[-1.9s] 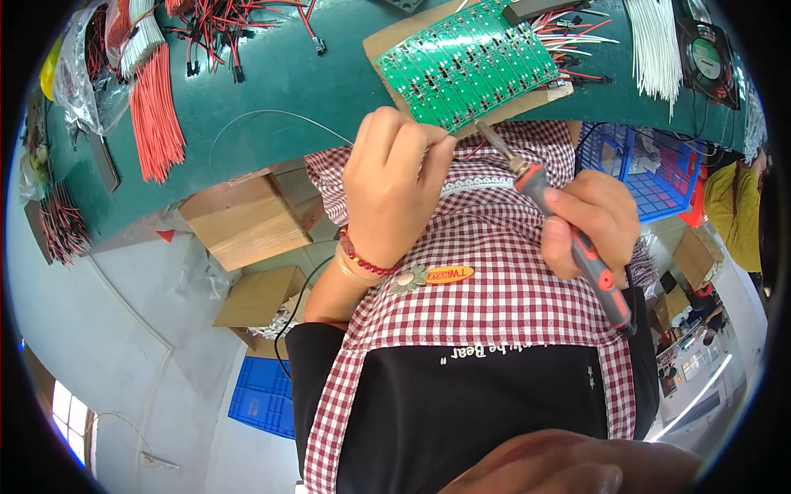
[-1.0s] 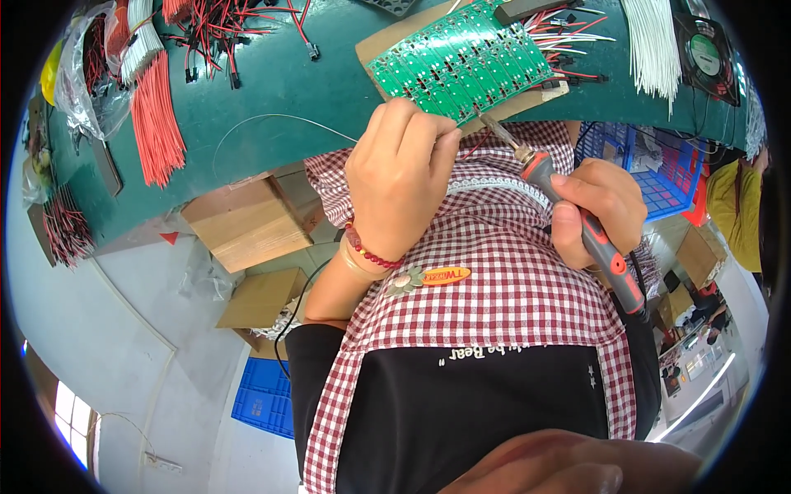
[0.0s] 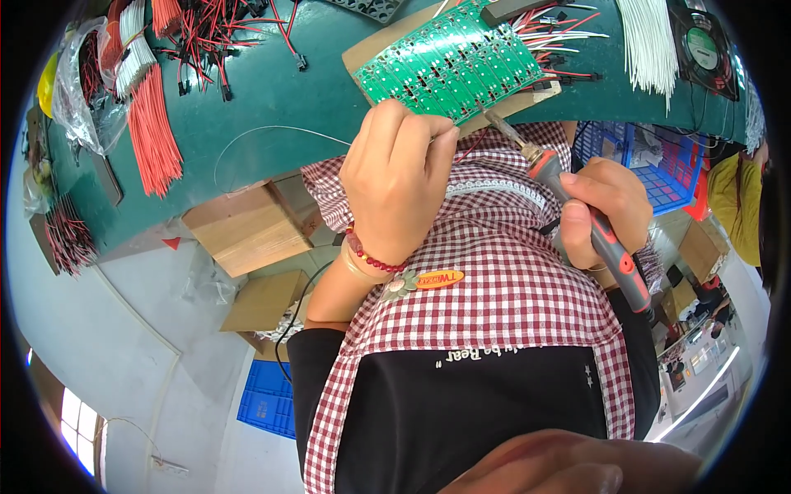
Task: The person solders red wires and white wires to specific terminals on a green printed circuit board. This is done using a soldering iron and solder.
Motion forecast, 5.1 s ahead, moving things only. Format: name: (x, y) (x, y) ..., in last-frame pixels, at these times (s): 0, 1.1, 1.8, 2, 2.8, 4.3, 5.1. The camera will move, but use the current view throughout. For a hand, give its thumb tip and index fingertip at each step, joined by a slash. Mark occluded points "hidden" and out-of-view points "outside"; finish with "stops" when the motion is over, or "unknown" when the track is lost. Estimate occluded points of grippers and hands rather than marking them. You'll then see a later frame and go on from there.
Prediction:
gray and red soldering iron: (565, 194) (570, 188) (581, 185) (574, 185) (601, 183) (599, 172) (607, 168)
thin silver solder wire: (314, 132) (319, 131) (329, 126) (334, 123) (337, 135) (359, 122) (367, 119)
left hand: (446, 135)/(436, 135) (453, 126)/(441, 126) (455, 122)/(444, 120) (464, 117)/(453, 118) (456, 120)/(444, 122) (485, 112)/(473, 112) (483, 112)/(480, 105)
right hand: (564, 199)/(570, 176) (568, 196)/(574, 172) (577, 193)/(586, 170) (571, 194)/(578, 171) (600, 195)/(609, 169) (599, 181)/(603, 158) (609, 180)/(614, 155)

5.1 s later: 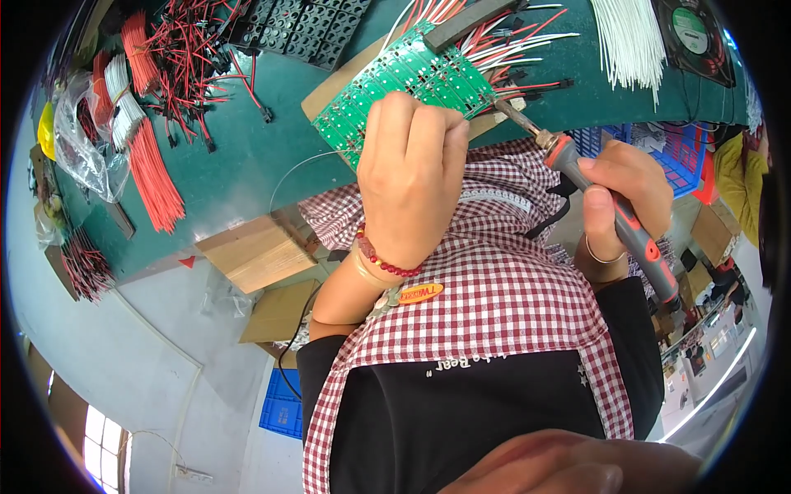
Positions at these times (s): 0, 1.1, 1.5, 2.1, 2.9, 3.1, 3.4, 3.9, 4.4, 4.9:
gray and red soldering iron: (583, 177) (590, 177) (577, 175) (595, 177) (588, 186) (584, 184) (608, 159) (625, 166) (609, 175) (566, 168)
thin silver solder wire: (341, 151) (353, 143) (356, 142) (341, 157) (348, 148) (346, 154) hidden hidden hidden (467, 207)
red and black wire with connector: hidden hidden hidden hidden hidden hidden hidden (441, 164) (478, 178) (499, 192)
left hand: (455, 128)/(448, 124) (462, 110)/(460, 105) (464, 106)/(462, 104) (459, 121)/(445, 120) (461, 107)/(454, 109) (456, 114)/(449, 114) (460, 216)/(440, 213) (409, 181)/(407, 177) (449, 190)/(442, 187) (472, 197)/(466, 196)
right hand: (585, 189)/(590, 162) (586, 191)/(597, 163) (576, 188)/(581, 161) (595, 188)/(603, 162) (580, 199)/(590, 173) (579, 196)/(590, 166) (605, 218)/(601, 153) (600, 200)/(615, 171) (562, 185)/(587, 179) (516, 190)/(540, 192)

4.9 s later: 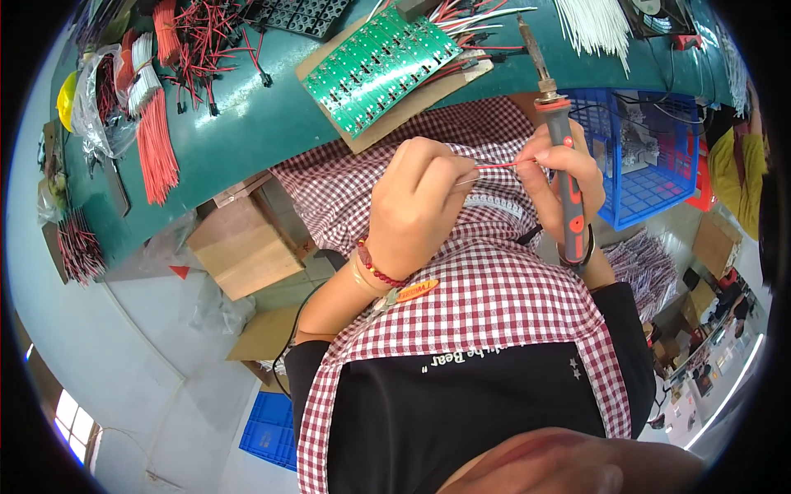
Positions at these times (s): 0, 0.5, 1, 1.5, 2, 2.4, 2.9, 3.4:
gray and red soldering iron: (560, 133) (559, 117) (566, 105) (555, 102) (546, 108) (540, 109) (540, 120) (550, 124)
thin silver solder wire: (465, 182) (450, 171) (449, 143) (451, 142) (450, 141) (452, 138) (473, 136) (467, 142)
red and black wire with connector: (497, 164) (494, 146) (501, 121) (499, 128) (494, 121) (492, 119) (494, 129) (501, 136)
left hand: (470, 174)/(464, 167) (459, 155)/(451, 147) (479, 132)/(477, 117) (483, 129)/(478, 129) (483, 124)/(477, 130) (482, 119)/(477, 126) (484, 119)/(475, 130) (473, 118)/(462, 123)
right hand: (513, 165)/(537, 155) (513, 143)/(535, 131) (515, 125)/(540, 114) (508, 135)/(528, 114) (505, 128)/(519, 116) (500, 128)/(515, 116) (500, 146)/(507, 127) (510, 149)/(524, 137)

